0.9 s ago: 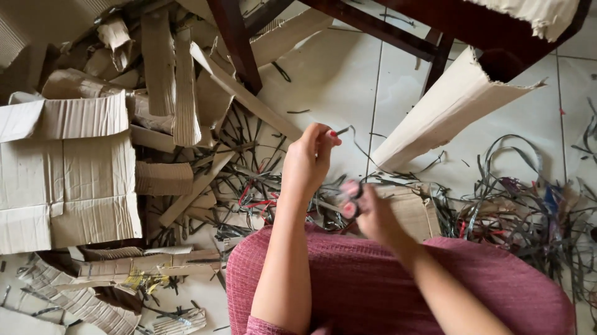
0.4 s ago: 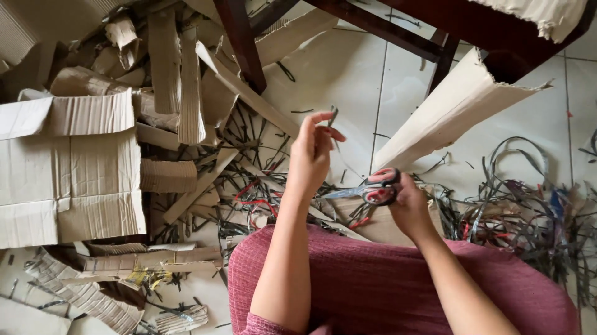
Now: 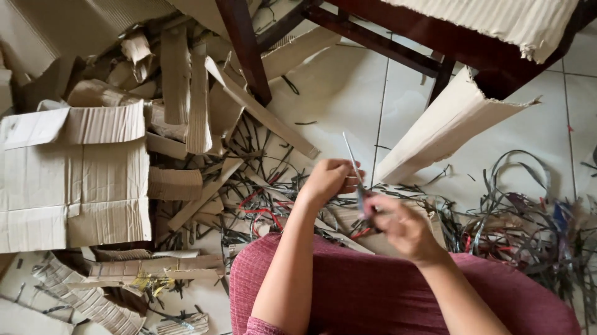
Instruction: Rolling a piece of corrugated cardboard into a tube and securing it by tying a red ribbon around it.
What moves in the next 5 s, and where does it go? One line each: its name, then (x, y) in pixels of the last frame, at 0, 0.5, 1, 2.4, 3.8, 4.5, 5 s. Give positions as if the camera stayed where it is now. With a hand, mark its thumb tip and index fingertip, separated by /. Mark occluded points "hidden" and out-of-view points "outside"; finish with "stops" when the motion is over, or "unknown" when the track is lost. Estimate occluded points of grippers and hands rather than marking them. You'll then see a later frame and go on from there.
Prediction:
scissors with black and pink handles: (361, 194) (365, 186) (407, 206) (386, 201) (396, 211) (410, 211) (396, 211)
thin dark ribbon strip: (353, 181) (368, 182) (350, 157) (365, 147) (356, 145) (342, 138) (337, 137)
left hand: (348, 169)/(359, 165) (366, 161)/(366, 152) (331, 153)/(345, 143) (339, 153)/(344, 171) (372, 214)/(368, 148) (357, 181)/(340, 125) (359, 181)/(341, 127)
right hand: (392, 214)/(385, 192) (358, 210)/(374, 194) (414, 228)/(394, 227) (393, 210)/(380, 213) (423, 230)/(390, 230) (426, 233)/(405, 221) (411, 235)/(402, 227)

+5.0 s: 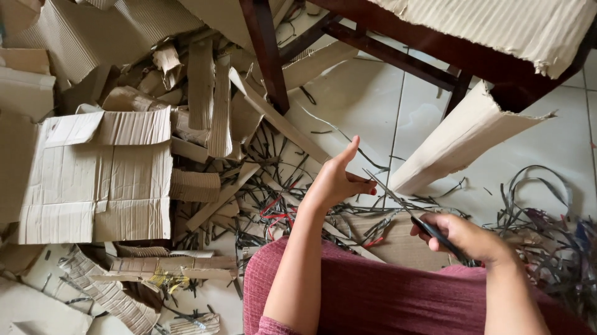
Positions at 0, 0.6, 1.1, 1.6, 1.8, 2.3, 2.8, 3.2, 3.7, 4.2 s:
scissors with black and pink handles: (410, 214) (432, 222) (399, 222) (385, 234) stops
thin dark ribbon strip: (353, 143) (353, 144) (360, 134) (381, 154) (386, 151) (363, 176) (364, 184) (371, 186) (392, 177) (395, 184)
left hand: (373, 186)/(357, 134) (372, 183)/(356, 134) (374, 179)/(369, 150) (385, 192)/(387, 164) (388, 193)/(391, 166) (378, 167)/(374, 153) (373, 160)/(369, 147) (377, 165)/(361, 135) (393, 183)/(378, 140) (394, 194)/(390, 151)
right hand: (424, 244)/(415, 235) (429, 234)/(427, 238) (398, 227)/(407, 243) (380, 205)/(381, 185) (369, 199)/(366, 188) (364, 225)/(362, 219) (370, 242)/(368, 242) (379, 238)/(380, 239) (395, 182)/(397, 176) (401, 184)/(401, 181)

